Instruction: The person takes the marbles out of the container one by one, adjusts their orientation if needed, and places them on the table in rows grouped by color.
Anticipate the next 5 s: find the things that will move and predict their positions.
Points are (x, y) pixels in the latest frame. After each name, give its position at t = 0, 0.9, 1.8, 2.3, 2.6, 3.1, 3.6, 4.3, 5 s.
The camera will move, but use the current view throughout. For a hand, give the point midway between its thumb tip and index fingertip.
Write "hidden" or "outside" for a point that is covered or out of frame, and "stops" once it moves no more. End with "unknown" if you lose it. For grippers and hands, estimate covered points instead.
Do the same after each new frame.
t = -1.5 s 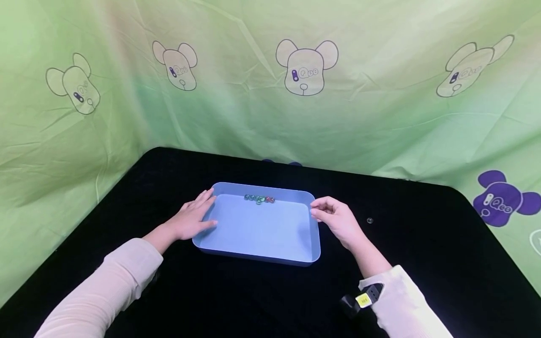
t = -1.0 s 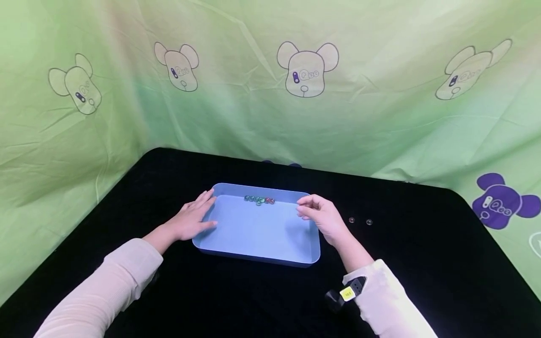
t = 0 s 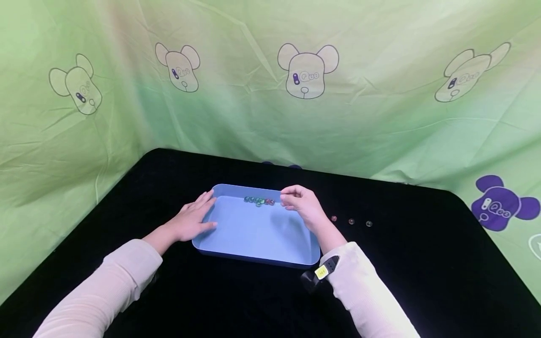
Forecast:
right hand: (295, 195) (293, 192) (287, 195) (288, 200) (288, 202) (288, 203) stops

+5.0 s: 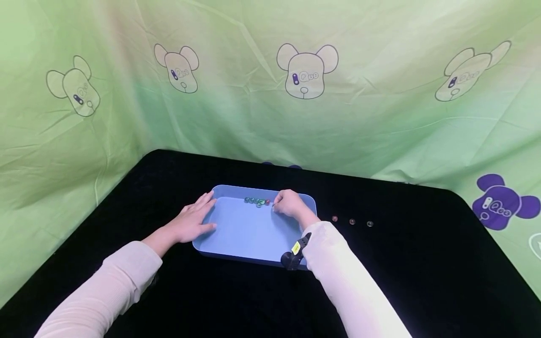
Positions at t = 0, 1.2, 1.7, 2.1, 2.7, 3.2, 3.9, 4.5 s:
red glass marble: (274, 204) (280, 202) (282, 205) (285, 208) (298, 215) (306, 217) (321, 223) (333, 227)
right hand: (290, 207) (294, 201) (296, 205) (299, 208) (312, 216) (319, 219) (335, 223) (349, 227)

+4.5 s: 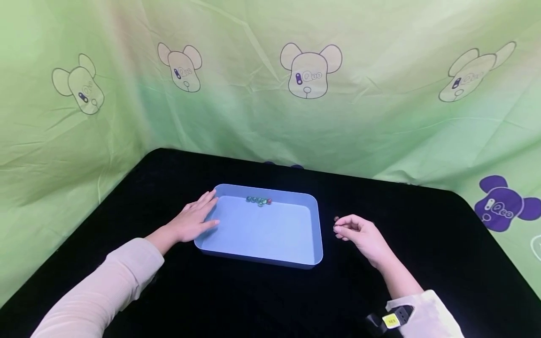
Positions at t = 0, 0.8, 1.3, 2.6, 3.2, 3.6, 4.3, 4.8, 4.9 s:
red glass marble: (335, 226) (355, 232) (368, 233) (389, 231) (393, 228) stops
right hand: (350, 227) (370, 231) (382, 232) (402, 229) (406, 227) stops

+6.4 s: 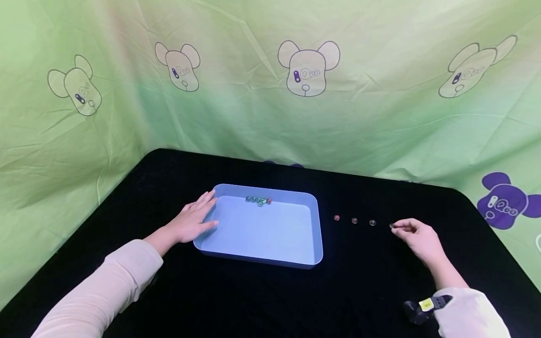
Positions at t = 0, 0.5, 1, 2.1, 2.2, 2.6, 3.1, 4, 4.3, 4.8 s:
right hand: (408, 227) (402, 228) (394, 231) (360, 225) (358, 224) (352, 221) (339, 215) (320, 206) (314, 204) (305, 204)

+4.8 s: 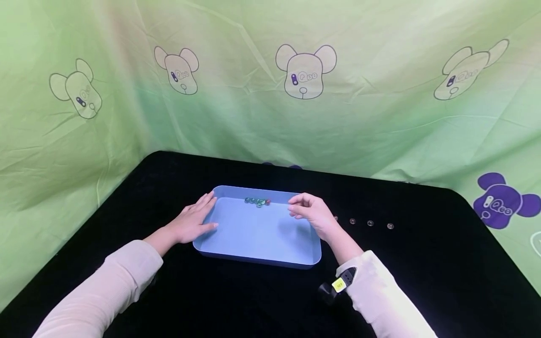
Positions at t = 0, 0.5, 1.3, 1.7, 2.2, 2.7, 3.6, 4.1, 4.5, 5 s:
right hand: (303, 205) (295, 203) (288, 197) (289, 194) (287, 192) (288, 191) (285, 200) (283, 202) stops

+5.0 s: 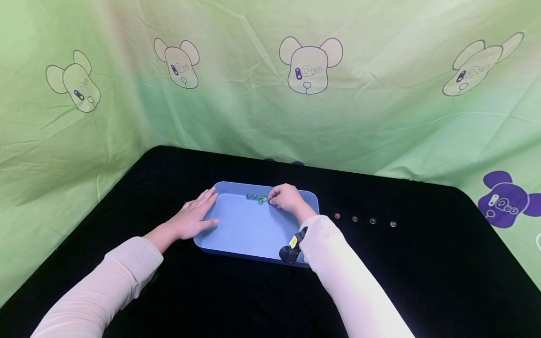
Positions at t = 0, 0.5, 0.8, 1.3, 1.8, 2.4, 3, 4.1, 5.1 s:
red glass marble: (270, 199) (270, 200) (270, 200) (271, 199) (272, 197) (274, 199) (277, 203) (293, 212) (320, 218)
right hand: (285, 201) (285, 204) (285, 205) (286, 202) (286, 199) (288, 200) (291, 204) (307, 212) (333, 220)

